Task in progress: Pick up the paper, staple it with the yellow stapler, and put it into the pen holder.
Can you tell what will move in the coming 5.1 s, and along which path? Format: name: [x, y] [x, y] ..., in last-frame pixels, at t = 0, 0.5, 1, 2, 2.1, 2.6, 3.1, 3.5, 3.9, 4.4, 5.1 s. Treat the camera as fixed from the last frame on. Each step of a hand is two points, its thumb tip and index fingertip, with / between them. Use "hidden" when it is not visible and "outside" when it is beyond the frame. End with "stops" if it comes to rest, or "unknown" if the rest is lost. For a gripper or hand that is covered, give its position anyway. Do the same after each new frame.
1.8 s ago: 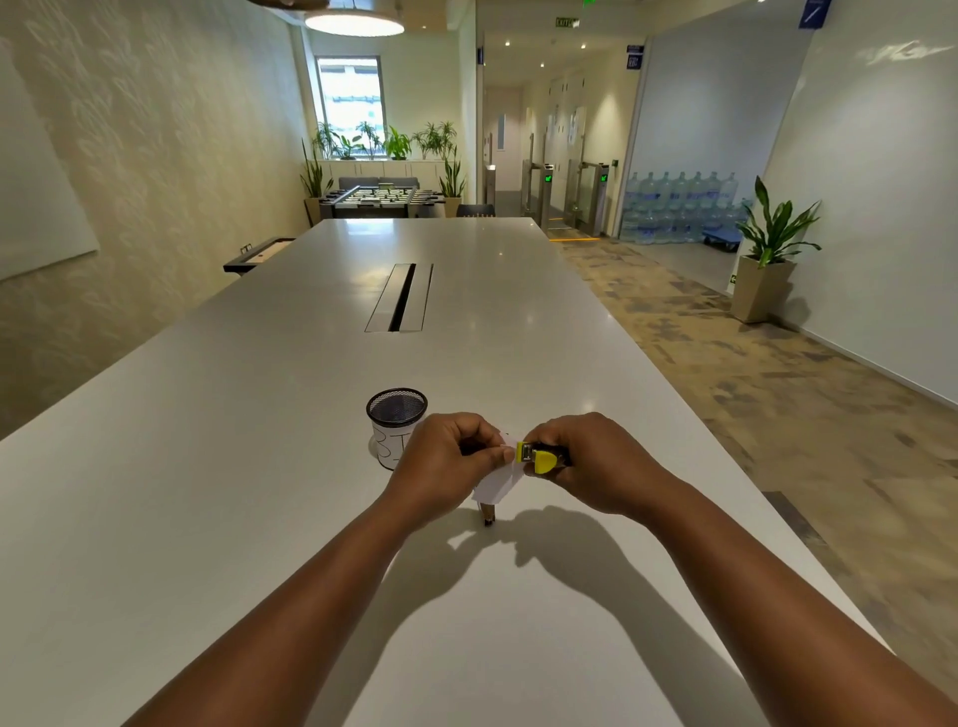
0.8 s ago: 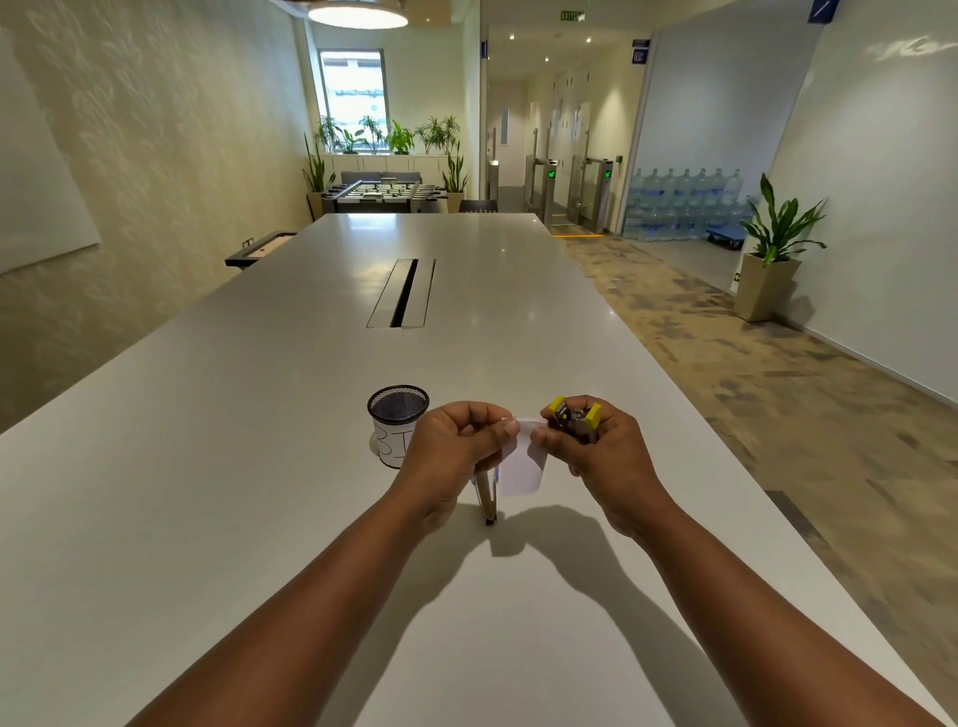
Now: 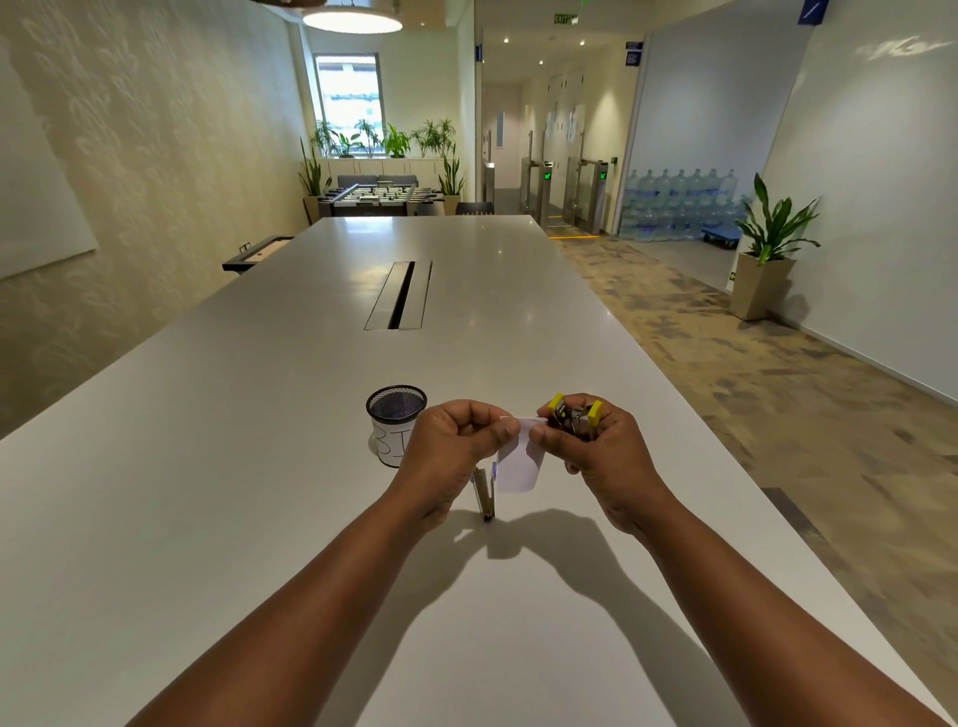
small white folded paper: [518, 456] [520, 459] [520, 463] [522, 466] [522, 467] [515, 460] [506, 457] [511, 452] [513, 477] [494, 453] [518, 456]
yellow stapler: [573, 420] [575, 423] [573, 425] [576, 445] [576, 443] [563, 449] [553, 464] [575, 454] [570, 452] [552, 491] [533, 497]
left hand: [511, 427]/[513, 423] [515, 430]/[515, 428] [513, 432]/[510, 436] [512, 434]/[509, 440] [512, 435]/[509, 442] [500, 430]/[499, 434] [489, 433]/[485, 434] [487, 447]/[484, 450] [513, 473]/[511, 462] [497, 464]/[483, 444] [500, 459]/[498, 446]
right hand: [534, 431]/[542, 416] [536, 436]/[544, 418] [535, 435]/[543, 421] [536, 437]/[529, 444] [540, 434]/[531, 448] [529, 441]/[553, 480] [525, 460]/[530, 494] [544, 449]/[553, 480] [541, 446]/[553, 474] [534, 464]/[525, 465] [518, 463]/[511, 454]

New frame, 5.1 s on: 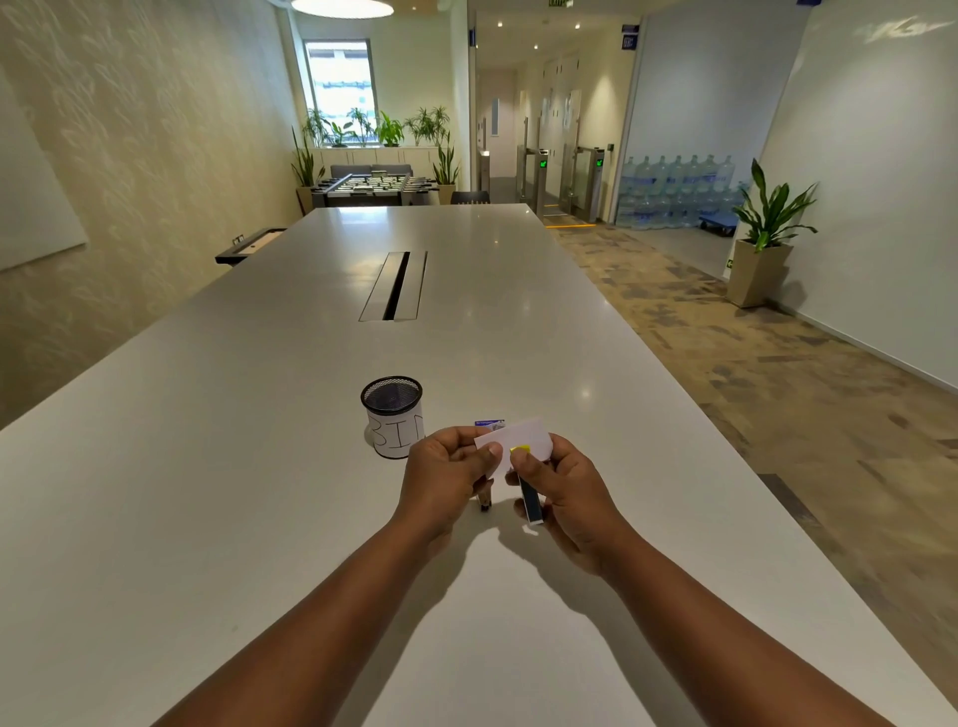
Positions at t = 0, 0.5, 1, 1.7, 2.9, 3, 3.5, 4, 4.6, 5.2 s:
small white folded paper: [513, 445] [517, 447] [523, 447] [526, 450] [467, 426] [468, 425] [487, 426] [488, 486] [491, 520] [491, 520]
left hand: [496, 449]/[494, 435] [500, 447]/[498, 436] [504, 446]/[504, 442] [527, 447]/[529, 443] [468, 426]/[462, 418] [468, 426]/[462, 417] [468, 417]/[476, 414] [489, 493]/[485, 476] [471, 512]/[465, 484] [489, 520]/[485, 507]
right hand: [513, 452]/[507, 443] [513, 451]/[506, 447] [517, 451]/[510, 449] [518, 451]/[512, 450] [522, 457]/[547, 467] [518, 459]/[549, 469] [510, 433]/[504, 416] [509, 483]/[500, 482] [511, 512]/[518, 499] [512, 515]/[502, 509]

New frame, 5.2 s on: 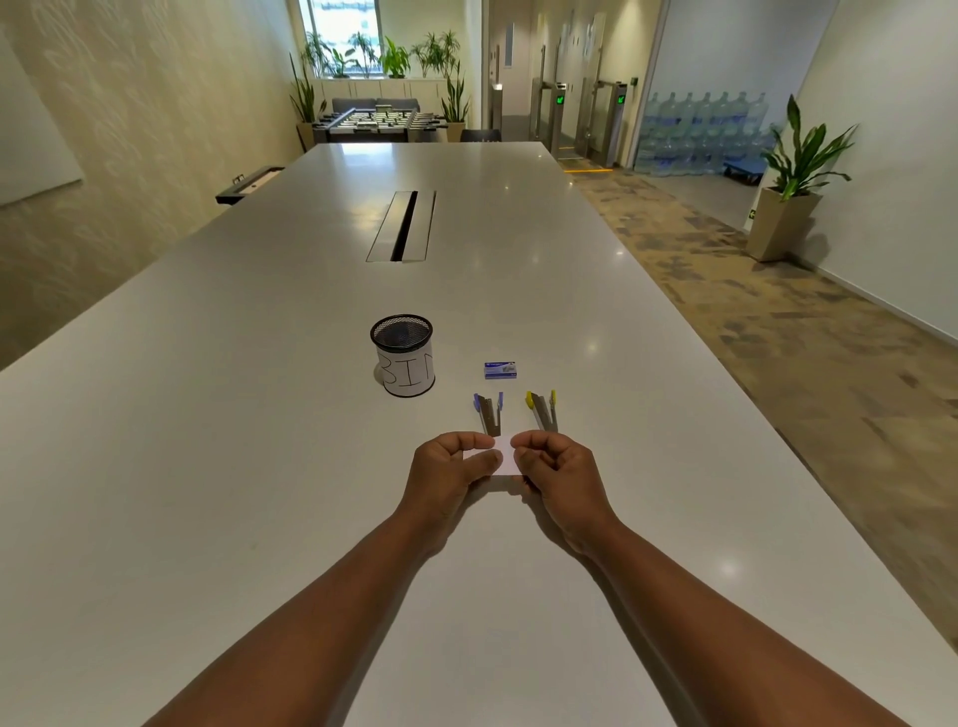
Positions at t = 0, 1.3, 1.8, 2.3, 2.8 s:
small white folded paper: [501, 456] [501, 459] [499, 453] [493, 431] [469, 381]
left hand: [499, 455]/[495, 443] [492, 449]/[495, 448] [490, 461]/[493, 442] [473, 445]/[458, 410] [430, 427]/[428, 417]
right hand: [522, 452]/[512, 445] [520, 453]/[510, 448] [516, 459]/[512, 442] [515, 439]/[519, 413] [495, 384]/[491, 378]

